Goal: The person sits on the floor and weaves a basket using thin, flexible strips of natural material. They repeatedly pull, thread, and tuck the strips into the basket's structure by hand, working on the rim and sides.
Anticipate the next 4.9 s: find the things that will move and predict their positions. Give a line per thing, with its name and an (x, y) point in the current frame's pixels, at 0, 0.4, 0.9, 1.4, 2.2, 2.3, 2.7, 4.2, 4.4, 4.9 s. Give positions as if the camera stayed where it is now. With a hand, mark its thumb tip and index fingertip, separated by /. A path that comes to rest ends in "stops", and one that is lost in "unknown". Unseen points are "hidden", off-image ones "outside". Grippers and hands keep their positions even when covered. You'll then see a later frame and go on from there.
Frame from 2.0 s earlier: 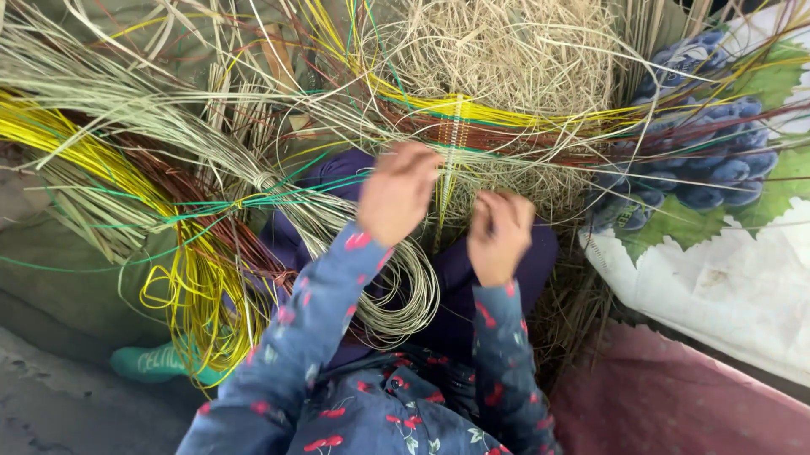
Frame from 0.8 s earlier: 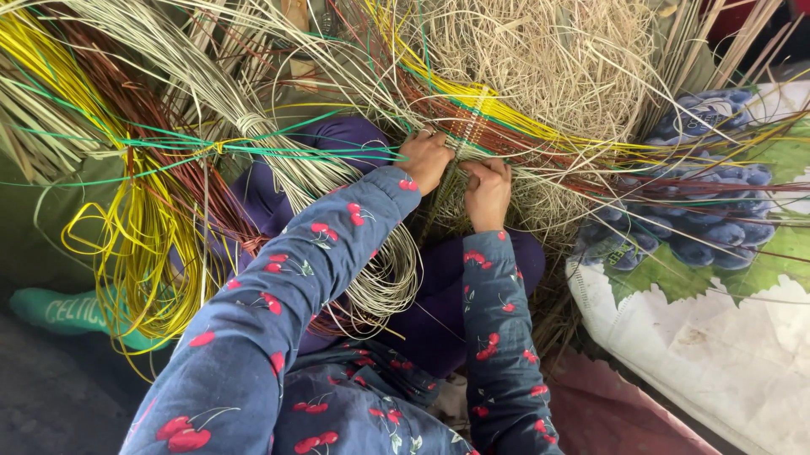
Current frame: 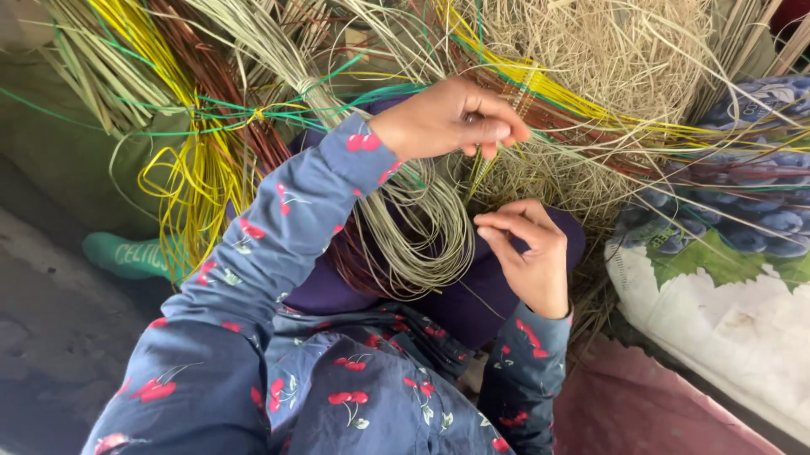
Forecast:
thin pale straw strip: hidden hidden hidden (527, 268) (597, 230) (621, 239) (578, 205) (609, 133) (551, 124) (494, 136)
left hand: (507, 132)/(525, 138) (448, 155)/(466, 155) (438, 165)/(454, 167) (517, 263)/(509, 246) (530, 223)/(522, 223) (532, 222)/(516, 225) (507, 205)/(488, 208) (560, 132)/(571, 133) (540, 136)/(550, 112) (475, 140)/(471, 140)
right hand: (481, 224)/(475, 218) (437, 230)/(428, 226) (447, 233)/(444, 232) (534, 276)/(531, 275) (593, 245)/(585, 212) (559, 224)/(550, 209) (536, 209)/(523, 186) (591, 166)/(598, 148) (542, 141)/(542, 124) (521, 145)/(512, 135)

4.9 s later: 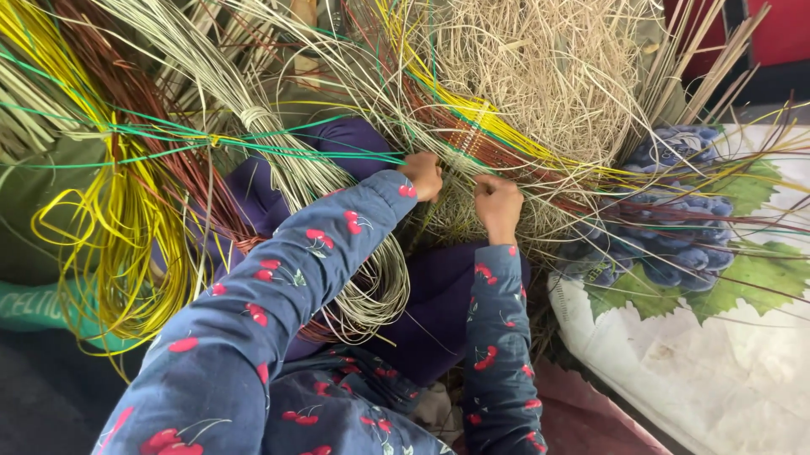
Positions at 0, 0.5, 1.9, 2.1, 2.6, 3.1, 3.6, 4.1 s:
left hand: (440, 176)/(436, 175) (446, 167)/(452, 178) (442, 167)/(448, 174) (442, 167)/(449, 173) (443, 165)/(447, 163) (448, 167)/(446, 159) (442, 169)/(443, 163) (442, 168)/(434, 171)
right hand: (485, 187)/(477, 176) (480, 181)/(476, 174) (458, 169)/(460, 167) (466, 172)/(463, 167) (470, 175)/(470, 172) (472, 178)/(471, 177) stops

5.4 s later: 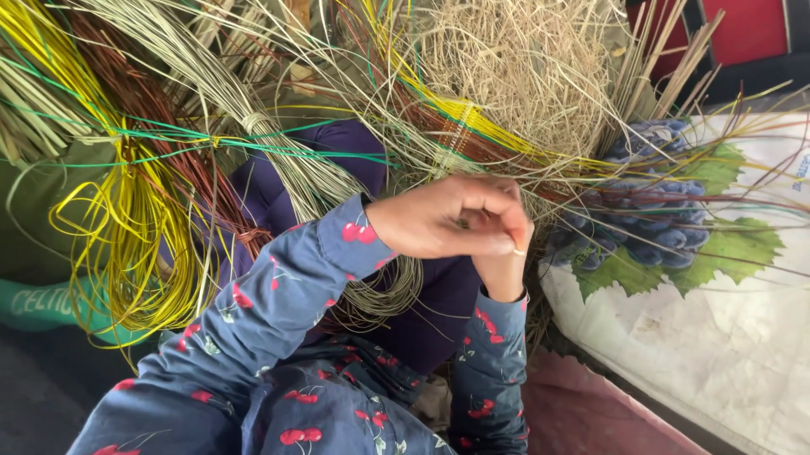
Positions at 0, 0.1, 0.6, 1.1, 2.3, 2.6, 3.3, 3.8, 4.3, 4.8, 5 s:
thin pale straw strip: (519, 253) (533, 266) (558, 270) (475, 307) (393, 93) (443, 117) (469, 70) (378, 57) (465, 69) (365, 117) (352, 108)
left hand: (513, 242)/(529, 245) (526, 259)/(542, 260) (546, 235)/(565, 236) (500, 201)/(509, 202) (402, 132)/(407, 137) (442, 156)/(450, 165) (448, 154)/(473, 150) (401, 151)/(408, 158) (344, 63)/(356, 36) (419, 147)/(432, 118) (366, 151)/(356, 95)
right hand: (478, 204)/(477, 188) (482, 206)/(481, 190) (520, 231)/(512, 217) (518, 220)/(538, 191) (672, 336)/(704, 342) (470, 230)/(448, 227) (436, 251)/(440, 209) (447, 244)/(434, 220) (555, 229)/(525, 214) (510, 235)/(505, 228) (445, 243)/(443, 231)

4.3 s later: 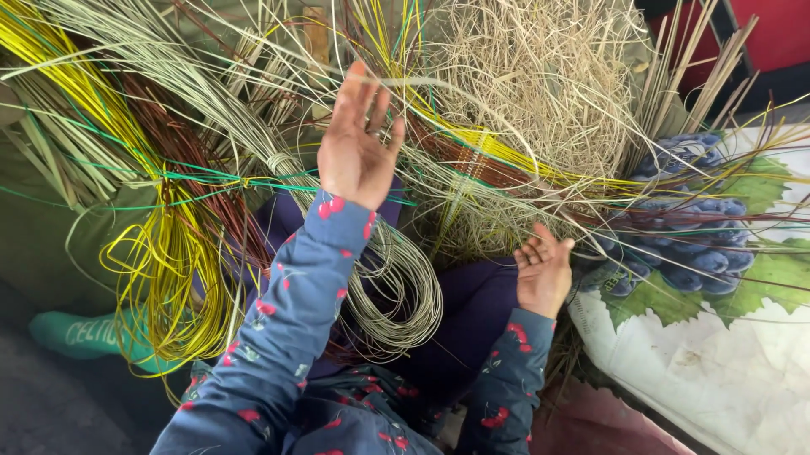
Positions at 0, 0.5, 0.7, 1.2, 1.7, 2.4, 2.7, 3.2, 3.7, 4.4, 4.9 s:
thin pale straw strip: (462, 95) (366, 146) (351, 141) hidden hidden hidden hidden hidden hidden hidden hidden
thin pale straw strip: hidden hidden hidden hidden (388, 261) (505, 333) (535, 308) (490, 254) (442, 132) (473, 188) (442, 198)
left hand: (346, 97)/(358, 72) (418, 171)/(430, 143) (366, 179)/(354, 128) (369, 237)/(365, 242) (384, 259)/(384, 254) (468, 383)/(476, 377) outside/(557, 444) (457, 103)/(476, 101) (414, 5)/outside (470, 200)/(473, 196) (427, 194)/(420, 197)
right hand: (569, 242)/(539, 228) (520, 250)/(515, 243) (451, 261)/(448, 250) (385, 274)/(387, 264) (397, 272)/(391, 266) (527, 289)/(522, 304) (483, 261)/(497, 263) (540, 219)/(524, 189) (489, 192)/(476, 195) (474, 196)/(468, 196) (461, 201)/(453, 196)

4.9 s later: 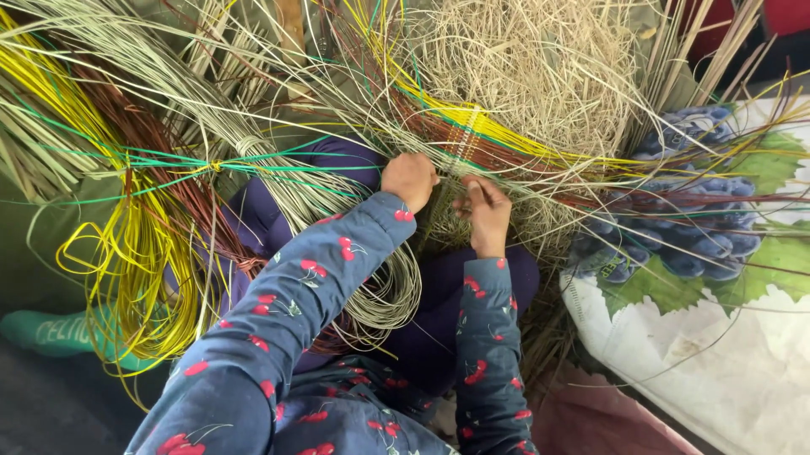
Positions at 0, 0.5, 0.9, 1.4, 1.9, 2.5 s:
right hand: (473, 182)/(465, 176) (466, 180)/(460, 174) (457, 190)/(457, 180) (457, 195)/(458, 183) (459, 192)/(458, 178) (461, 189)/(458, 187)

